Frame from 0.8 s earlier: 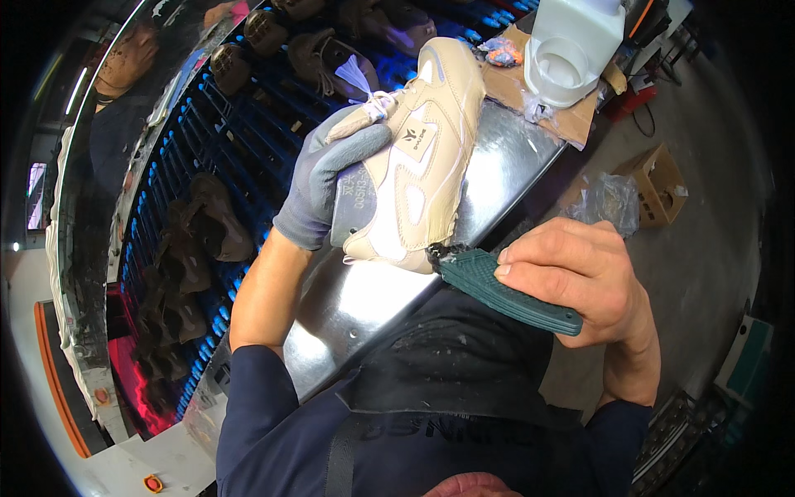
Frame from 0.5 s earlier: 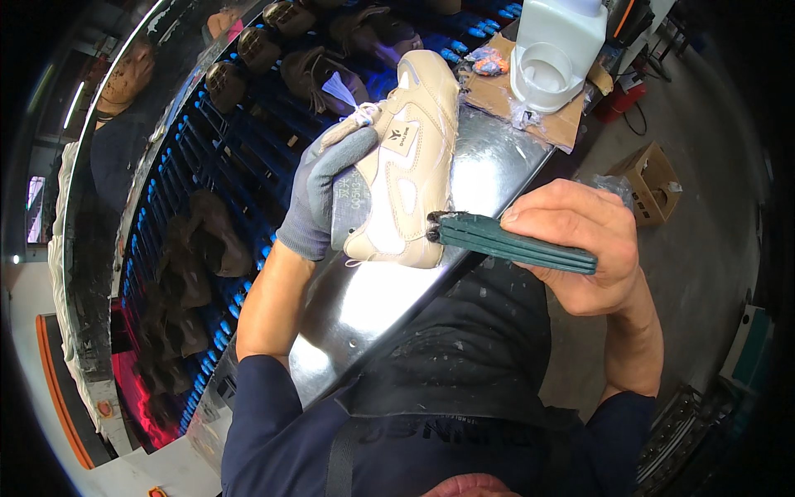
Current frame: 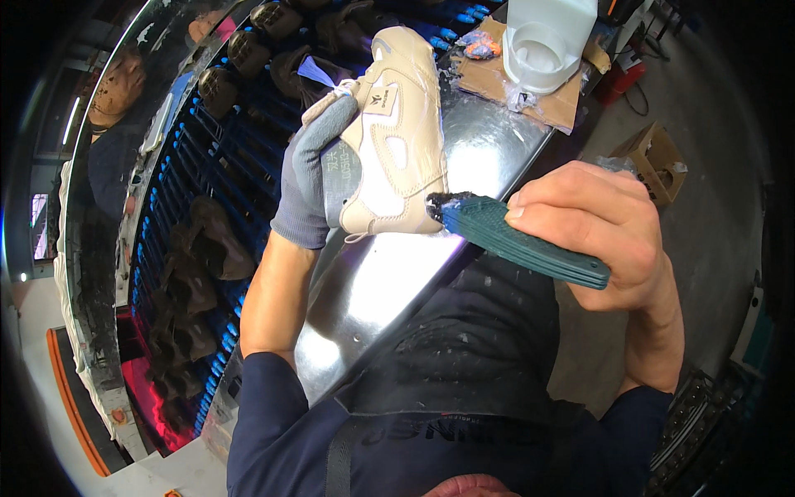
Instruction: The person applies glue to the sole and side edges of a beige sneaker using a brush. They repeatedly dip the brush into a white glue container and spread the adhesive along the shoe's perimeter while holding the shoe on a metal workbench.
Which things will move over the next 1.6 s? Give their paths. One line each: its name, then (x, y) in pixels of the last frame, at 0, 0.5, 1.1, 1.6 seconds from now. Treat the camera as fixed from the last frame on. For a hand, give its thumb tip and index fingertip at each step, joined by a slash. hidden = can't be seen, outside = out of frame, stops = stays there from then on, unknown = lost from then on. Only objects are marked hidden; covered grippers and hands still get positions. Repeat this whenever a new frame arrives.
beige sneaker: (395, 139) (402, 119) (405, 106) (390, 142)
green-handled glue brush: (515, 240) (523, 217) (521, 206) (546, 164)
left hand: (340, 106)/(369, 85) (361, 108)/(361, 76) (339, 80)/(369, 71) (349, 134)/(381, 120)
right hand: (528, 239)/(520, 213) (535, 223)/(543, 190) (556, 207)/(548, 194) (548, 193)/(547, 163)

